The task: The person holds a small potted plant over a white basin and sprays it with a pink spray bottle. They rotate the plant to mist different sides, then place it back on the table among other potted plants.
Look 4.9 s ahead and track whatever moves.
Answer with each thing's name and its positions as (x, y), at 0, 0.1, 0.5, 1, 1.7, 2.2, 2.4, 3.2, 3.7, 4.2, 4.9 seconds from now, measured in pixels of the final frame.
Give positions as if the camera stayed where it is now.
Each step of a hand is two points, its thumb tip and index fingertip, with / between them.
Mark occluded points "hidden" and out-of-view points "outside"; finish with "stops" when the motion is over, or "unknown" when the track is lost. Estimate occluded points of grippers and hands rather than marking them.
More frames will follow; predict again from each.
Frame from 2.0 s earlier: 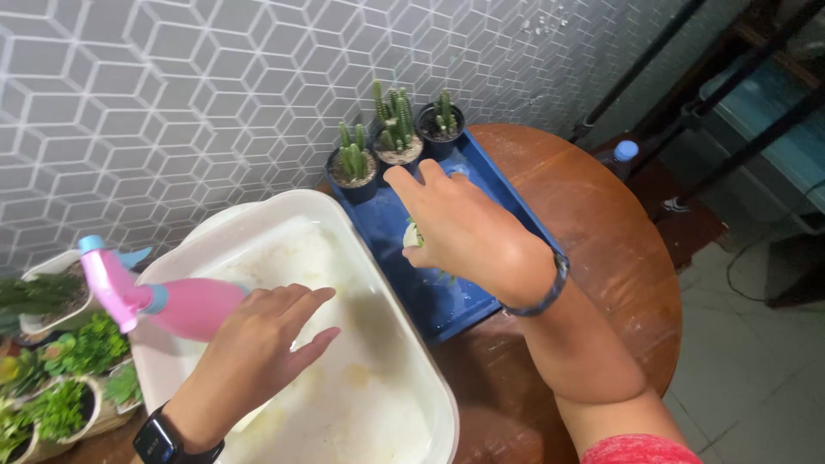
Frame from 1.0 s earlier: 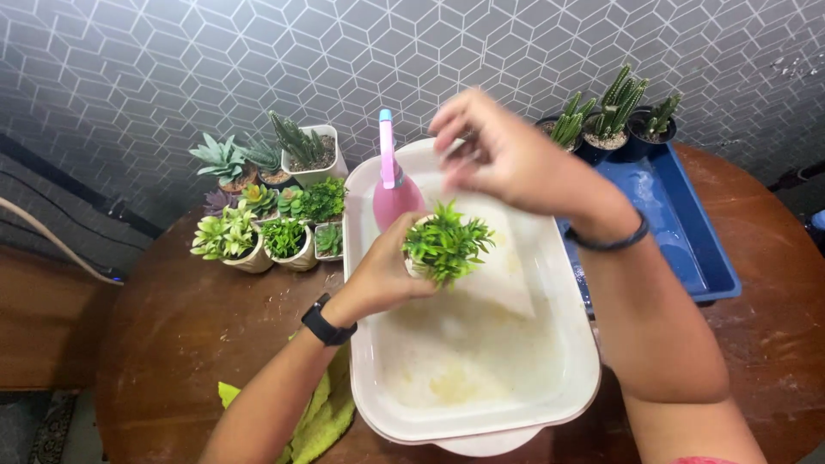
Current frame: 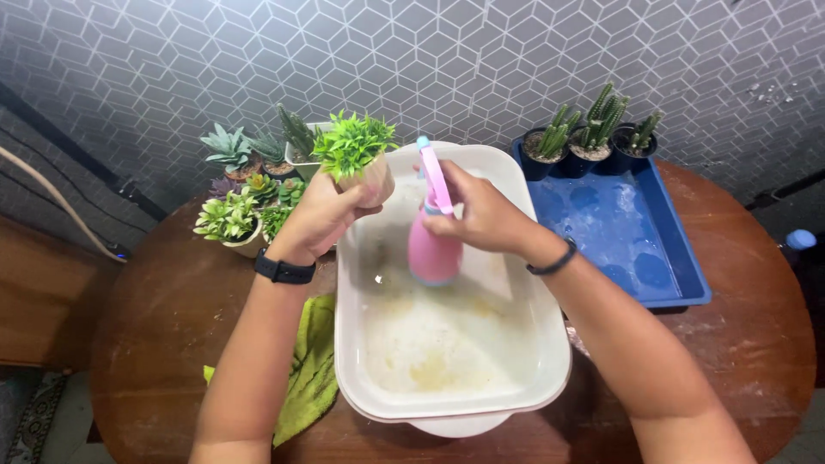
small leafy green plant in cream pot: (357, 155) (366, 153) (408, 163) (408, 159) (405, 164) (412, 172) (414, 175) (410, 174) (409, 172) (415, 170) (413, 164)
pink spray bottle: (436, 235) (446, 249) (467, 270) (467, 271) (475, 285) (473, 285) (473, 285) (488, 315) (492, 319) (484, 286) (489, 281)
left hand: (382, 190)/(374, 161) (389, 188)/(379, 161) (427, 203)/(404, 163) (418, 199)/(401, 153) (427, 194)/(406, 161) (433, 205)/(407, 157) (432, 206)/(410, 157) (424, 203)/(399, 148) (423, 201)/(398, 143) (429, 202)/(402, 144) (417, 194)/(390, 146)
right hand: (417, 222)/(416, 172) (430, 233)/(425, 188) (462, 259)/(447, 223) (462, 261)/(440, 219) (455, 257)/(435, 224) (447, 253)/(433, 221) (446, 256)/(435, 226) (448, 271)/(439, 257) (447, 281)/(441, 270) (453, 249)/(440, 227) (464, 247)/(449, 221)

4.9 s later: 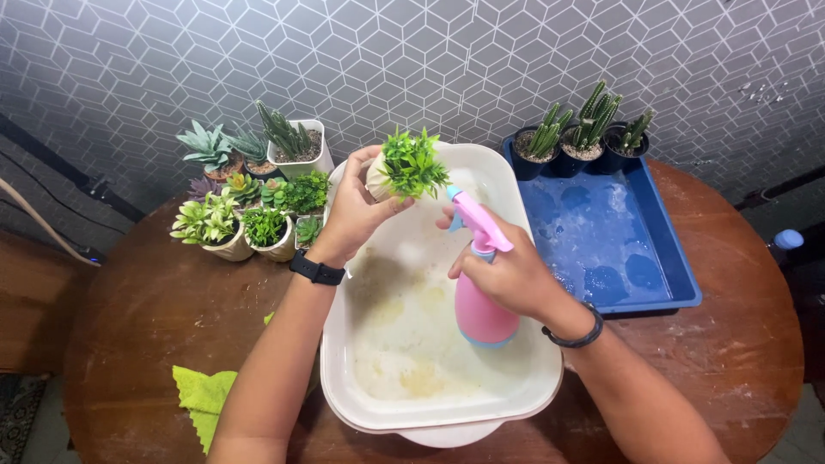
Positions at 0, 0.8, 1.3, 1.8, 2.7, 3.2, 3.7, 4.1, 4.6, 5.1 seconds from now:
small leafy green plant in cream pot: (406, 168) (398, 152) (382, 154) (385, 166) (391, 167) (391, 162) (380, 171) (383, 164) (389, 167) (396, 167)
pink spray bottle: (486, 289) (495, 301) (492, 304) (489, 305) (482, 296) (490, 301) (487, 312) (485, 305) (486, 303) (485, 298)
left hand: (411, 199)/(382, 148) (398, 178)/(370, 136) (361, 168)/(375, 156) (360, 164)/(375, 157) (367, 159)/(379, 151) (359, 151)/(389, 163) (343, 148)/(381, 164) (351, 151)/(389, 165) (351, 150)/(393, 162) (362, 154)/(395, 166)
right hand: (462, 259)/(446, 231) (466, 272)/(440, 244) (467, 276)/(440, 231) (462, 277)/(443, 247) (464, 274)/(439, 232) (465, 273)/(440, 240) (458, 284)/(429, 257) (458, 276)/(437, 245) (458, 278)/(443, 252) (459, 270)/(441, 241)

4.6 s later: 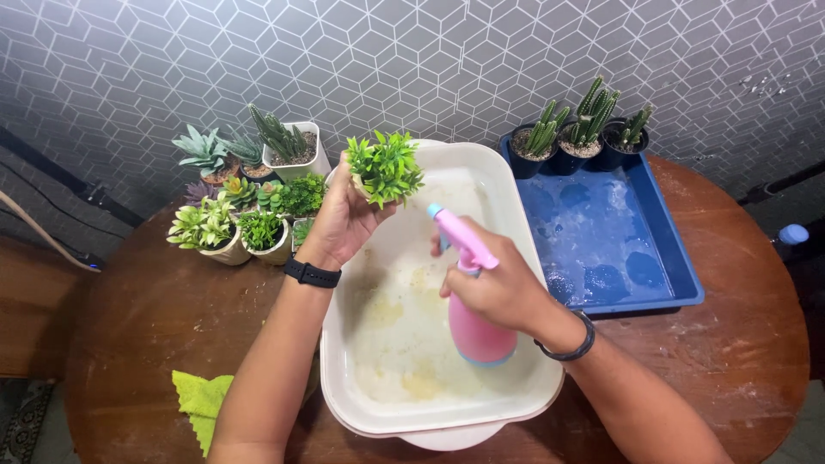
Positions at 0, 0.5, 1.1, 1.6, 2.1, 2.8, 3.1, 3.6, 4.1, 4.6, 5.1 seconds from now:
small leafy green plant in cream pot: (382, 169) (389, 168) (390, 165) (378, 161) (355, 157) (368, 158) (364, 158) (370, 166) (376, 179) (376, 180) (360, 147)
left hand: (342, 152)/(386, 164) (354, 156)/(388, 167) (353, 154)/(382, 171) (338, 146)/(374, 164) (324, 157)/(385, 176) (337, 152)/(373, 166) (335, 154)/(373, 167) (341, 155)/(378, 168) (354, 158)/(381, 173) (359, 163)/(387, 173) (322, 148)/(362, 147)
right hand: (451, 280)/(436, 254) (452, 271)/(434, 243) (450, 274)/(433, 252) (457, 265)/(442, 242) (428, 286)/(414, 258) (429, 287)/(405, 238) (422, 277)/(428, 269) (424, 281)/(424, 267) (429, 280)/(423, 248) (432, 284)/(430, 264) (429, 271)/(429, 260)

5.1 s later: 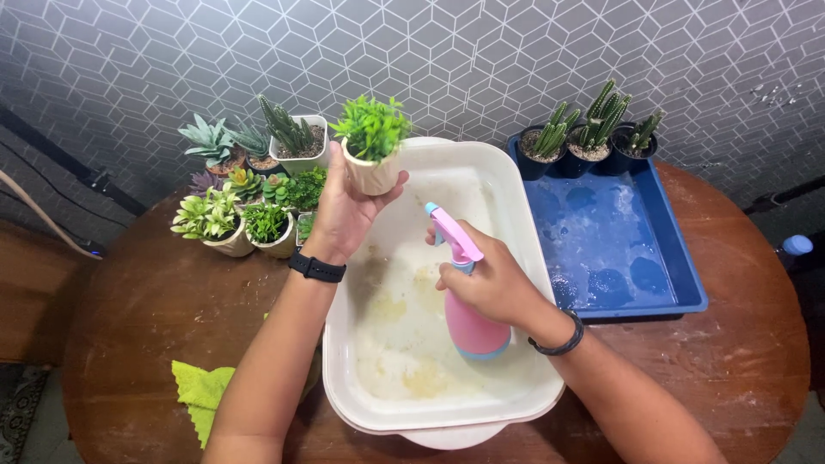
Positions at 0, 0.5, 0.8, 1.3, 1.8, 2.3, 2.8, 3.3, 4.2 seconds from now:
small leafy green plant in cream pot: (371, 142) (390, 160) (394, 162) (399, 173) (390, 165) (393, 168) (393, 166) (393, 169) (401, 171)
left hand: (333, 142)/(373, 141) (409, 195)/(386, 150) (419, 199)/(394, 152) (436, 215)/(413, 165) (421, 197)/(393, 155) (421, 202)/(389, 156) (422, 201)/(395, 155) (423, 204)/(394, 155) (425, 209)/(401, 160)
right hand: (438, 269)/(438, 257) (447, 266)/(438, 247) (441, 286)/(440, 263) (449, 273)/(440, 253) (439, 272)/(436, 253) (455, 256)/(448, 237) (444, 267)/(444, 246) (442, 275)/(432, 249) (453, 257)/(446, 241)

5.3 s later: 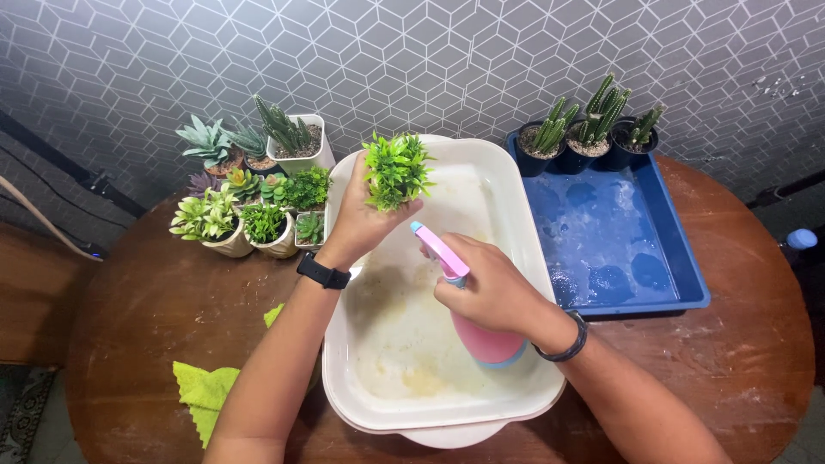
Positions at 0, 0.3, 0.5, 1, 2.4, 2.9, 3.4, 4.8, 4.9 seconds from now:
small leafy green plant in cream pot: (396, 171) (396, 173) (399, 174) (408, 181) (373, 161) (380, 166) (350, 148) (366, 154) (369, 156)
pink spray bottle: (480, 313) (477, 301) (474, 290) (481, 294) (478, 306) (476, 314) (473, 307) (469, 318) (468, 320)
left hand: (422, 205)/(393, 153) (422, 207)/(394, 152) (421, 209)/(394, 153) (426, 214)/(400, 153) (418, 190)/(375, 146) (421, 197)/(373, 150) (391, 171)/(373, 156) (403, 181)/(383, 161) (406, 182)/(388, 165)
right hand: (439, 281)/(441, 271) (443, 273)/(439, 257) (447, 264)/(435, 236) (454, 262)/(448, 250) (440, 275)/(428, 259) (433, 289)/(435, 272) (432, 279)/(429, 268) (421, 287)/(417, 275) (421, 291)/(415, 278)

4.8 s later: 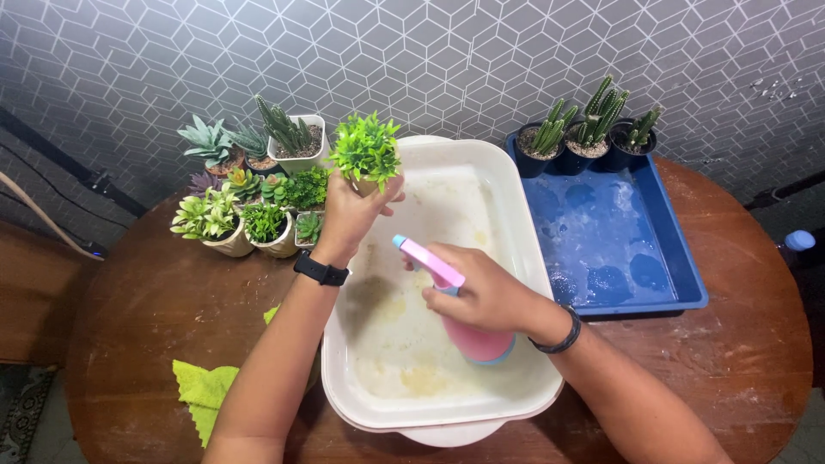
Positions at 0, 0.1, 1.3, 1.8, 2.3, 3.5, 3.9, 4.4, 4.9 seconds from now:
small leafy green plant in cream pot: (366, 153) (369, 155) (392, 171) (403, 184) (406, 192) (421, 201) (425, 202) (409, 196) (413, 215)
pink spray bottle: (469, 317) (468, 318) (473, 302) (472, 304) (471, 302) (471, 302) (472, 303) (489, 290) (498, 294)
left hand: (403, 180)/(383, 161) (406, 181)/(388, 165) (412, 197)/(376, 145) (417, 206)/(392, 146) (412, 226)/(391, 166) (396, 178)/(404, 168) (393, 183)/(407, 169) (422, 225)/(404, 182) (428, 243)/(415, 195)
right hand: (421, 286)/(417, 273) (421, 289)/(415, 277) (443, 264)/(435, 248) (435, 274)/(432, 260) (436, 266)/(433, 260) (434, 269)/(436, 263) (434, 272)/(435, 266) (461, 252)/(452, 247) (461, 263)/(450, 259)

